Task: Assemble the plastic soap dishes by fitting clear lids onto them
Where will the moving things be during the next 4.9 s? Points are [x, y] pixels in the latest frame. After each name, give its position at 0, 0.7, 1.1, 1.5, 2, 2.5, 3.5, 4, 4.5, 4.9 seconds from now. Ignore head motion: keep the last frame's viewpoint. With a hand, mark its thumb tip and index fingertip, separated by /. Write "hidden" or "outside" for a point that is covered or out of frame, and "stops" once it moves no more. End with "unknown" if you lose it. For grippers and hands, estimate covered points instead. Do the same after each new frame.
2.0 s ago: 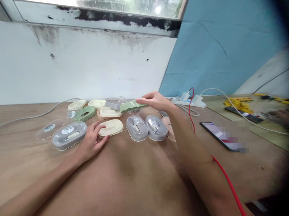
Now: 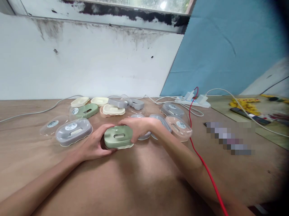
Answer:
green slotted soap dish insert: [118, 136] [116, 138] [115, 139] [117, 142] stops
cream soap dish base: [121, 146] [122, 148] [118, 150] [119, 153] stops
clear lid with sticker: hidden hidden hidden hidden hidden [127, 102] [139, 95] [127, 105] [114, 122] [115, 124]
left hand: [115, 148]/[117, 127] [111, 149]/[118, 132] [114, 150]/[118, 134] [113, 153]/[118, 134] [114, 156]/[119, 134] [114, 156]/[120, 134] [114, 156]/[119, 134] [115, 156]/[115, 126] [110, 133]/[100, 113] [109, 133]/[106, 118]
right hand: [133, 144]/[118, 129] [126, 149]/[117, 132] [126, 152]/[116, 132] [120, 125]/[122, 118] [135, 109]/[136, 102] [124, 108]/[126, 106] [138, 100]/[147, 86] [129, 104]/[136, 109] [119, 111]/[133, 119] [123, 133]/[122, 122]

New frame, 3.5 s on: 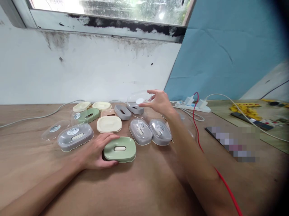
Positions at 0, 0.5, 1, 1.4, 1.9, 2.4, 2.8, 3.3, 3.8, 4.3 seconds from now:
green slotted soap dish insert: [120, 149] [120, 147] [120, 148] [120, 148] [119, 148] [117, 149] [115, 149] [114, 150] [114, 149] [112, 146]
clear lid with sticker: [139, 100] [128, 110] [115, 127] [116, 129] [118, 142] [117, 145] [116, 145] [115, 146] [115, 145] [113, 143]
left hand: [115, 162]/[120, 139] [116, 161]/[116, 131] [111, 138]/[101, 118] [110, 138]/[107, 123] [113, 149]/[109, 135] [114, 157]/[116, 136] [115, 160]/[114, 140] [113, 161]/[116, 139] [112, 158]/[116, 136] [109, 154]/[112, 133]
right hand: [139, 105]/[147, 91] [130, 110]/[137, 114] [120, 116]/[134, 124] [124, 139]/[123, 127] [129, 158]/[122, 135] [128, 158]/[121, 139] [125, 161]/[117, 139] [122, 162]/[116, 140] [122, 163]/[115, 139] [110, 166]/[110, 135]

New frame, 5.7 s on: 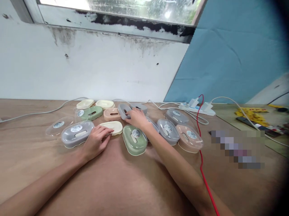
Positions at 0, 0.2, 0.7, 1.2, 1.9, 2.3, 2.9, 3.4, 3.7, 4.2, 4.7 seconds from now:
cream soap dish base: [112, 127] [112, 128] [113, 129] [108, 128] [113, 144] [109, 154] [119, 166] [122, 167] [123, 167] [123, 165] [122, 161]
gray slotted soap dish insert: [125, 112] [125, 112] [127, 107] [116, 121] [138, 128] [125, 148] [124, 152] [124, 153] [124, 154] [123, 152] [124, 149]
left hand: [110, 134]/[114, 132] [110, 134]/[115, 132] [111, 135]/[114, 129] [111, 133]/[106, 123] [112, 153]/[109, 134] [115, 168]/[112, 130] [114, 167]/[115, 135] [112, 165]/[118, 140] [112, 166]/[119, 143] [113, 161]/[119, 141] [111, 157]/[115, 147]
right hand: [125, 118]/[126, 116] [123, 120]/[127, 115] [127, 118]/[128, 112] [119, 140]/[117, 132] [135, 148]/[137, 135] [132, 172]/[129, 155] [132, 175]/[123, 147] [131, 171]/[124, 142] [130, 173]/[124, 143] [128, 174]/[122, 143] [128, 166]/[123, 142]

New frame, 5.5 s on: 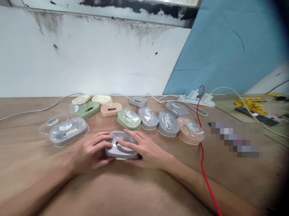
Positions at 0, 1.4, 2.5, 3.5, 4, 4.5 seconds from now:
cream soap dish base: [120, 158] [120, 166] [119, 169] [118, 163] [119, 165] [119, 166]
gray slotted soap dish insert: [121, 145] [120, 151] [119, 153] [119, 149] stops
left hand: [112, 155]/[114, 148] [110, 164]/[115, 136] [110, 169]/[118, 137] [112, 162]/[118, 134] [111, 164]/[118, 136] [109, 163]/[117, 136]
right hand: [127, 162]/[119, 143] [127, 169]/[120, 144] [128, 171]/[120, 145] [126, 163]/[118, 148] [126, 167]/[118, 149] [126, 167]/[116, 151]

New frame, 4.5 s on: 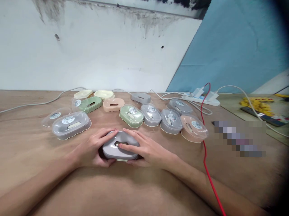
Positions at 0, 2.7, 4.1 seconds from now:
clear lid with sticker: [78, 103] [84, 94] [126, 142]
left hand: [111, 157]/[120, 130] [94, 101]/[84, 94] [116, 160]/[119, 132]
right hand: [128, 161]/[119, 146] [129, 157]/[125, 128] [131, 161]/[128, 129]

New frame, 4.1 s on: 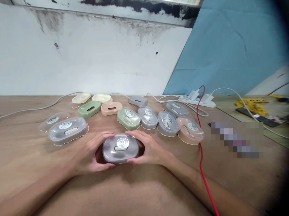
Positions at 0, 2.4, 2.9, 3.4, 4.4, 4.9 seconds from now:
gray slotted soap dish insert: [121, 149] [121, 143] [122, 142] [126, 146] [128, 151] [125, 151]
clear lid with sticker: [121, 145] [121, 138] [122, 138] [126, 142] [129, 146] [127, 147]
green slotted soap dish insert: [89, 109] hidden [91, 103] [107, 123] [104, 126] [105, 125]
right hand: [128, 165]/[125, 133] [127, 156]/[124, 131] [128, 157]/[125, 131] [132, 160]/[123, 134] [130, 170]/[123, 135] [126, 172]/[121, 135]

